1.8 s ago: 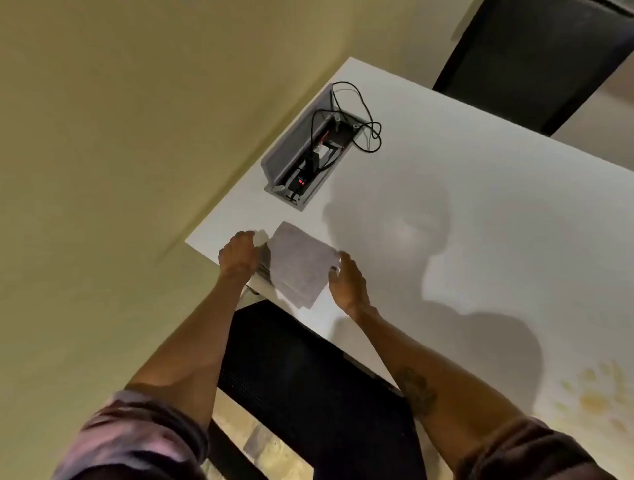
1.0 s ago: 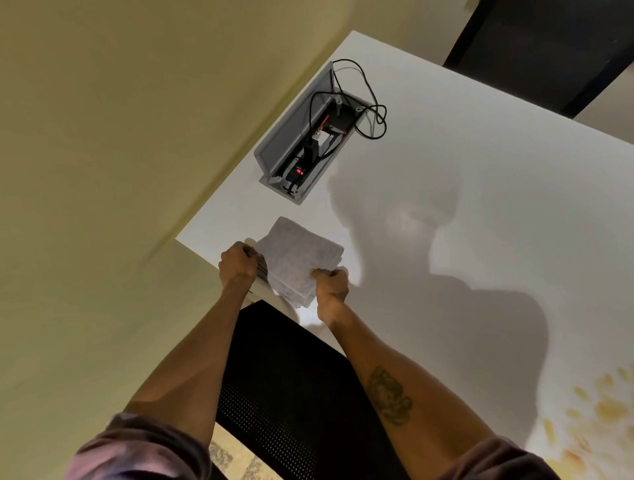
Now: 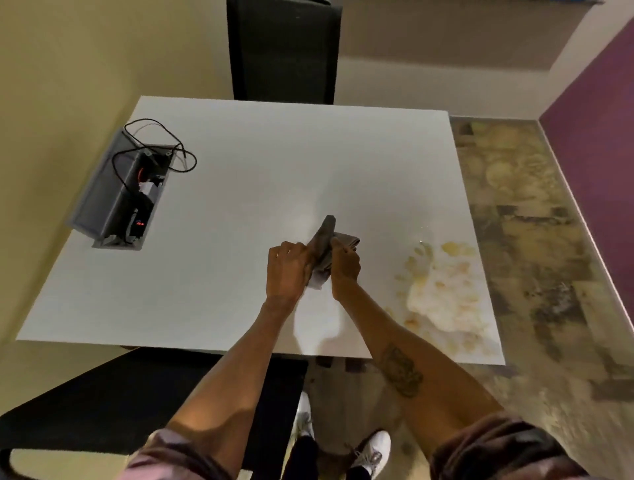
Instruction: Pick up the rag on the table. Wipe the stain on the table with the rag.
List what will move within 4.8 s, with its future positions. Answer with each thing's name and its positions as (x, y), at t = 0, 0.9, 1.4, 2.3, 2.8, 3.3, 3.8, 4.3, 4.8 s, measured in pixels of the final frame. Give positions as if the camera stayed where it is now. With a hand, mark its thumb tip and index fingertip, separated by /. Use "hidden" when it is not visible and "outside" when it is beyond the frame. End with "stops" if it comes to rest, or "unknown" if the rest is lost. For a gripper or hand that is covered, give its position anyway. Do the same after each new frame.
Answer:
grey cloth rag: (327, 249) (522, 334) (491, 331) (481, 324) (490, 323) (493, 330) (485, 300) (473, 242) (464, 242)
left hand: (307, 257)/(302, 272) (401, 300)/(401, 309) (370, 293)/(366, 293) (377, 283)/(373, 265) (374, 282)/(372, 262) stops
right hand: (334, 239)/(333, 249) (509, 335)/(510, 337) (496, 338)/(504, 322) (462, 323)/(476, 315) (484, 324)/(482, 320) (482, 330)/(501, 322) (480, 292)/(479, 292) (462, 236)/(463, 234) (449, 246)/(451, 234)

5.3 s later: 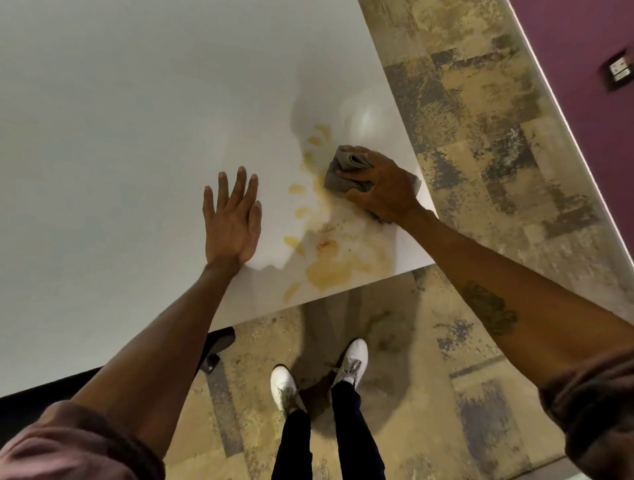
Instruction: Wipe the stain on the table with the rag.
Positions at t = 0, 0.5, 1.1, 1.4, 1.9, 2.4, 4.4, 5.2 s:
grey cloth rag: (361, 176) (370, 244) (364, 191) (354, 147) (320, 142) (302, 211) (355, 179) (323, 154)
left hand: (252, 205)/(249, 180) (244, 228)/(236, 202) (244, 225)/(235, 199) (245, 224)/(237, 197) (242, 225)/(236, 200) (243, 226)/(235, 199) (225, 246)/(220, 217) (224, 244)/(216, 218)
right hand: (345, 195)/(341, 169) (351, 253)/(369, 224) (348, 177)/(356, 169) (340, 129)/(341, 130) (300, 145)/(303, 132) (280, 226)/(277, 207) (345, 163)/(364, 155) (294, 152)/(305, 140)

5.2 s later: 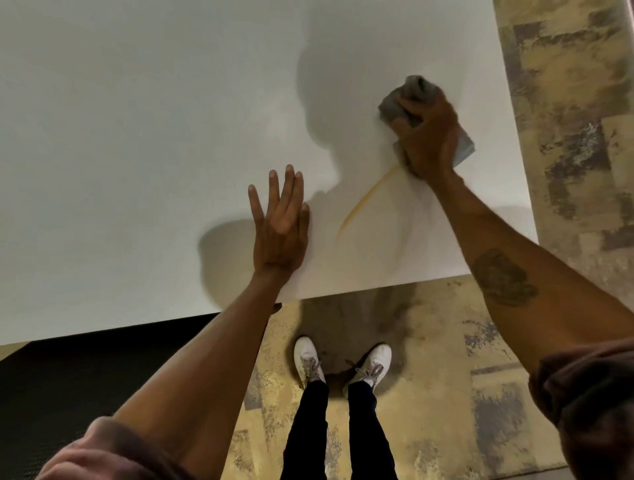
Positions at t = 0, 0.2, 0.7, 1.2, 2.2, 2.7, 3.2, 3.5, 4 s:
grey cloth rag: (422, 119) (383, 158) (350, 241) (345, 281) (536, 254) (522, 240) (516, 217) (505, 139) (495, 88)
left hand: (302, 206)/(294, 178) (300, 204)/(292, 173) (283, 202)/(276, 175) (298, 208)/(295, 180) (315, 212)/(301, 184) (318, 213)/(303, 180) (318, 209)/(303, 178) (314, 209)/(303, 176) (310, 207)/(302, 175)
right hand: (393, 113)/(402, 101) (357, 168)/(358, 144) (332, 259)/(320, 240) (335, 307)/(314, 288) (503, 263)/(494, 240) (498, 235)/(518, 209) (502, 204)/(503, 187) (489, 130)/(493, 114) (471, 76)/(471, 66)

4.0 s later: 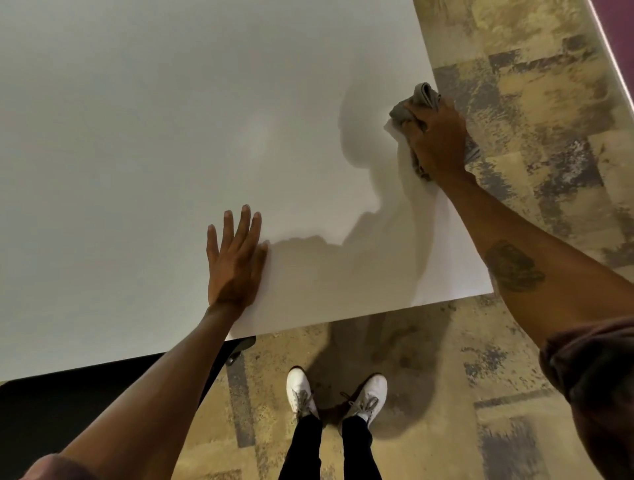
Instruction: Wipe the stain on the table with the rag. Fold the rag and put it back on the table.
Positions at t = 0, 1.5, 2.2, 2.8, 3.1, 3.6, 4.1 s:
grey cloth rag: (428, 127) (340, 348) (343, 334) (285, 313) (198, 298) (117, 298) (14, 326)
left hand: (261, 245)/(254, 215) (257, 265)/(270, 274) (261, 321)/(266, 311) (199, 325)/(210, 317) (148, 305)/(172, 303) (93, 311)/(113, 300) outside
right hand: (403, 118)/(406, 108) (331, 342)/(318, 318) (326, 304)/(327, 287) (267, 297)/(269, 267) (176, 291)/(188, 260) (74, 281)/(102, 255) (18, 314)/(10, 300)

